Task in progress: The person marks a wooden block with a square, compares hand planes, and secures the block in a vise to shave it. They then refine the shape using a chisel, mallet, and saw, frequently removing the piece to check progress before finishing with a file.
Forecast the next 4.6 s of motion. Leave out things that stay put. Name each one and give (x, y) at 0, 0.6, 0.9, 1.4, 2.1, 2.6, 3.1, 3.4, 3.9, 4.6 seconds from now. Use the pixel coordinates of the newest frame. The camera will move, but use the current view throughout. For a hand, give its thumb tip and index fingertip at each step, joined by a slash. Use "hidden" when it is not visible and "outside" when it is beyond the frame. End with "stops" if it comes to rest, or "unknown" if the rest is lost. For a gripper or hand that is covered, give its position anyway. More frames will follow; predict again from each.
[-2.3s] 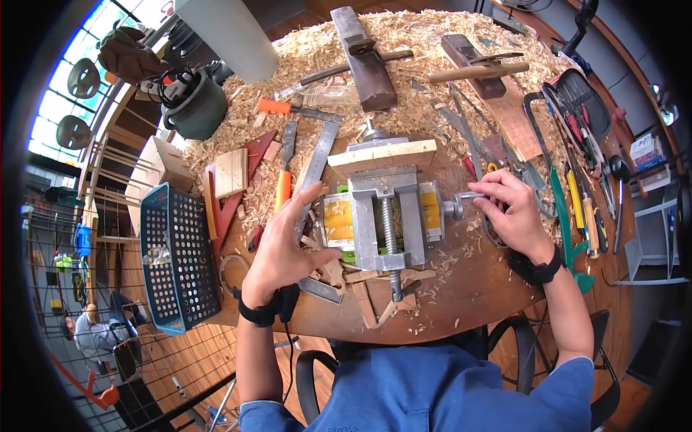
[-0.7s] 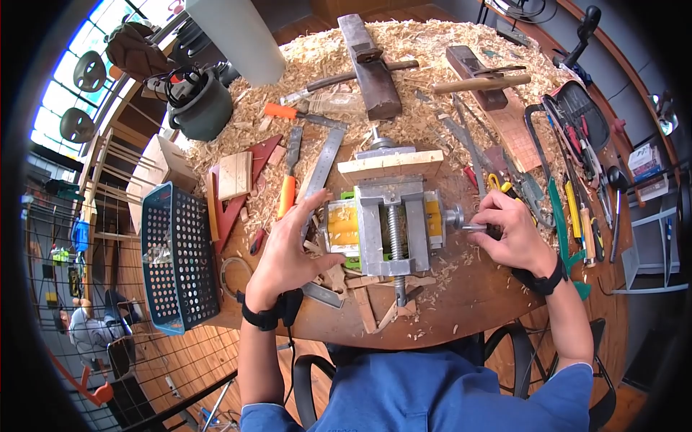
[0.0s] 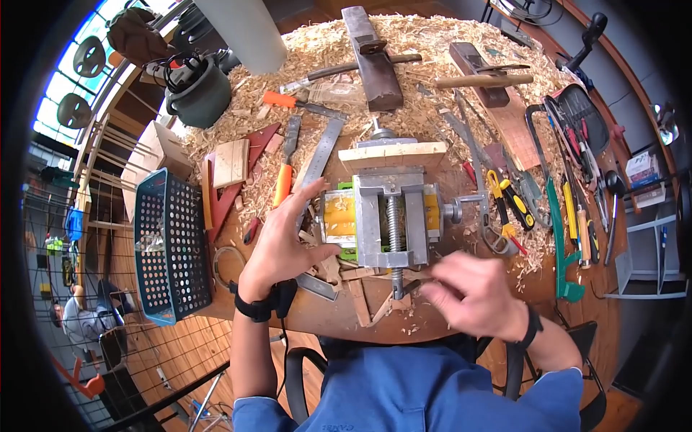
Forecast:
metal cross-slide vise: (390, 218) (389, 220) (390, 219) (396, 218) (403, 219) (389, 207) stops
left hand: (332, 250)/(322, 181) (333, 252)/(327, 183) (335, 253)/(336, 181) (335, 251)/(355, 192) (413, 297)/(367, 234) (329, 233)/(360, 173) (320, 236)/(309, 200) (293, 244)/(286, 184) (279, 225)/(285, 182) (268, 196)/(282, 167)
right hand: (430, 282)/(433, 272) (412, 292)/(405, 301) (402, 284)/(398, 324) (393, 296)/(424, 307) (483, 198)/(482, 192) (416, 303)/(416, 298) (483, 226)/(483, 207) (477, 222)/(477, 182) (478, 222)/(478, 185) (478, 226)/(481, 178)

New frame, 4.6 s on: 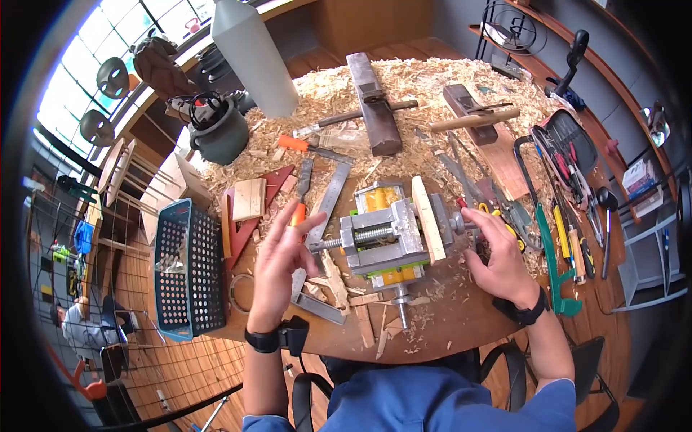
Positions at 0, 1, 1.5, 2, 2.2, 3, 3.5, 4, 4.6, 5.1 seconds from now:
metal cross-slide vise: (385, 235) (386, 236) (385, 236) (384, 236) (387, 233) (384, 238) (412, 236) stops
marked wooden block: (427, 219) (432, 219) (431, 215) (431, 213) (432, 213) (417, 210) (407, 298) (389, 278) (384, 268) (333, 257)
left hand: (288, 229)/(299, 205) (296, 254)/(303, 231) (294, 259)/(306, 239) (317, 257)/(300, 217) (282, 252)/(294, 221) (321, 257)/(326, 232) (407, 324)/(412, 297) (387, 309)/(383, 287) (381, 305)/(375, 288) (334, 288)/(328, 285)
right hand: (468, 253)/(468, 210) (434, 272)/(426, 154) (433, 271)/(426, 155) (434, 271)/(424, 159) (434, 271)/(422, 162) (430, 273)/(427, 151) (410, 358)/(425, 213) (420, 315)/(422, 277) (440, 307)/(439, 302) (437, 340)/(428, 333)

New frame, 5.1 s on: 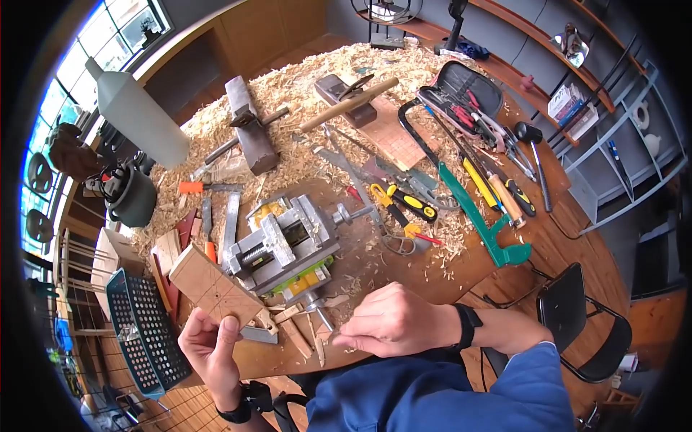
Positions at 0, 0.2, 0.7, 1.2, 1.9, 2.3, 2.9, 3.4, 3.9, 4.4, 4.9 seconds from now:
marked wooden block: (214, 287) (217, 288) (214, 293) (202, 292) (192, 291) (188, 287) (192, 287) (197, 284) (196, 285) (195, 287) (197, 281)
green hacksaw: (460, 192) (460, 192) (460, 192) (460, 192) (460, 192) (460, 192) (452, 184) (445, 171) (430, 167) stops
left hand: (229, 314)/(227, 312) (231, 316)/(229, 312) (227, 320)/(224, 316) (214, 316)/(217, 313) (202, 315)/(204, 311) (199, 312)/(202, 309) (200, 310)/(203, 305) (209, 305)/(214, 312) (208, 306)/(212, 320) (207, 309)/(211, 311) (208, 304)/(211, 301)
right hand: (353, 337)/(339, 333) (349, 341)/(338, 335) (390, 282)/(371, 273) (404, 240)/(407, 221) (484, 210)/(489, 196) (482, 218)/(486, 204) (476, 230)/(473, 203) (474, 209)/(467, 185) (454, 209)/(451, 179) (459, 217)/(452, 182) (466, 232)/(451, 184)

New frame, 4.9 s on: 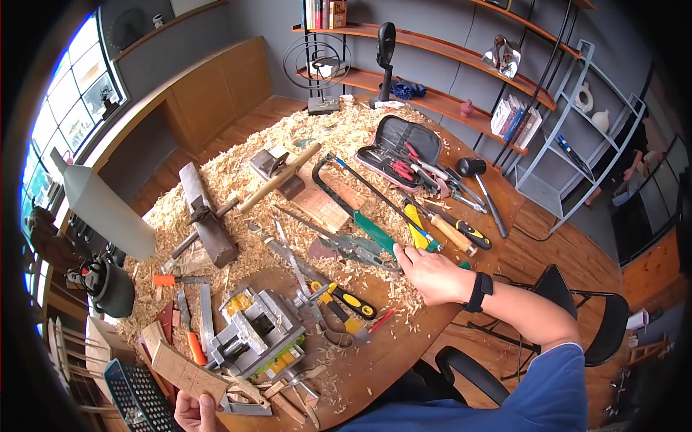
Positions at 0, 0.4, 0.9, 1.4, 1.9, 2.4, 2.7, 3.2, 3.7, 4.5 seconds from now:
marked wooden block: (189, 374) (184, 375) (179, 383) (180, 379) stops
black zip tool case with pink trim: (401, 151) (401, 151) (400, 149) (402, 160) (400, 172) stops
left hand: (203, 392)/(205, 389) (199, 395)/(201, 393) (193, 399)/(200, 409) stops
right hand: (423, 284)/(399, 245) (416, 276)/(398, 244) (402, 187)/(404, 185) (401, 206)/(407, 206) (393, 170)/(383, 167) (391, 177)/(390, 178) (392, 176)/(386, 178) (387, 171)/(383, 172) (386, 174)/(384, 174) (381, 161)/(366, 157)

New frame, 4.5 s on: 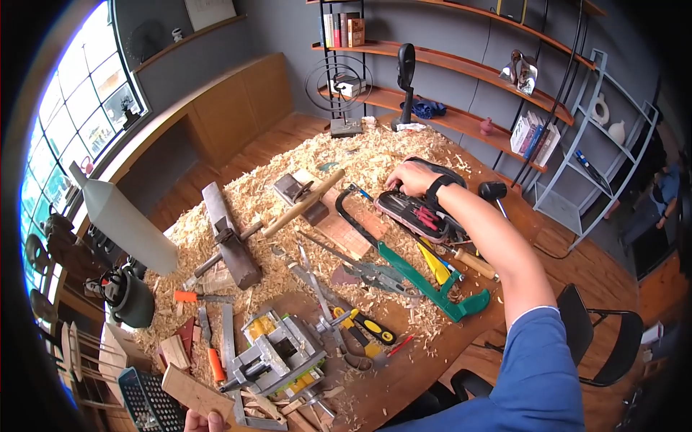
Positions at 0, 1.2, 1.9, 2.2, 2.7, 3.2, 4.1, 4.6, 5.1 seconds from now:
marked wooden block: (198, 393) (196, 394) (195, 395) (198, 396) (198, 401) (199, 404) (198, 404) stops
silver pliers: hidden hidden (455, 222) (449, 217) (449, 211) (446, 214) (447, 201) (448, 222) (448, 222)
left hand: (210, 407)/(216, 421) (208, 408)/(215, 421) (206, 411)/(212, 419) (210, 411)/(216, 423) (211, 415)/outside (208, 419)/(207, 411) (210, 421)/(207, 410) stops
right hand: (403, 187)/(389, 183) (392, 188)/(386, 186) (460, 234)/(463, 225) (456, 224)/(462, 220) (476, 196)/(471, 212) (475, 197)/(472, 215) (462, 195)/(467, 195) (450, 203)/(454, 183) (423, 241)/(430, 211)

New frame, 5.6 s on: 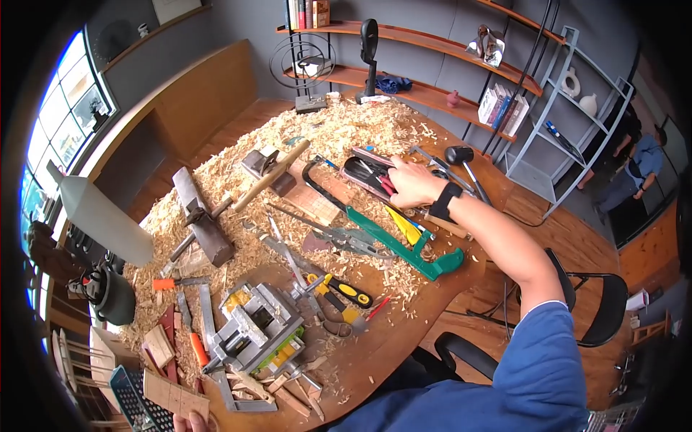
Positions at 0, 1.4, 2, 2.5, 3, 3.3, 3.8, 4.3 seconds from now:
marked wooden block: (175, 396) (173, 399) (177, 392) (177, 400) (202, 397) (219, 400) (204, 404) (213, 399)
black zip tool case with pink trim: (373, 173) (405, 84) (383, 150) (371, 165) (385, 166) stops
left hand: (189, 411)/(186, 401) (187, 413)/(184, 403) (191, 408)/(198, 417) (194, 413)/(201, 429) (218, 417)/(216, 411) (250, 418)/(242, 415) (213, 416)/(229, 423) (212, 425)/(223, 427)
right hand: (400, 195)/(401, 187) (418, 78)/(434, 89) (395, 152)/(407, 151) (386, 187)/(393, 176) (331, 376)/(324, 365) (259, 411)/(225, 383) (242, 413)/(201, 378) (245, 413)/(214, 367)

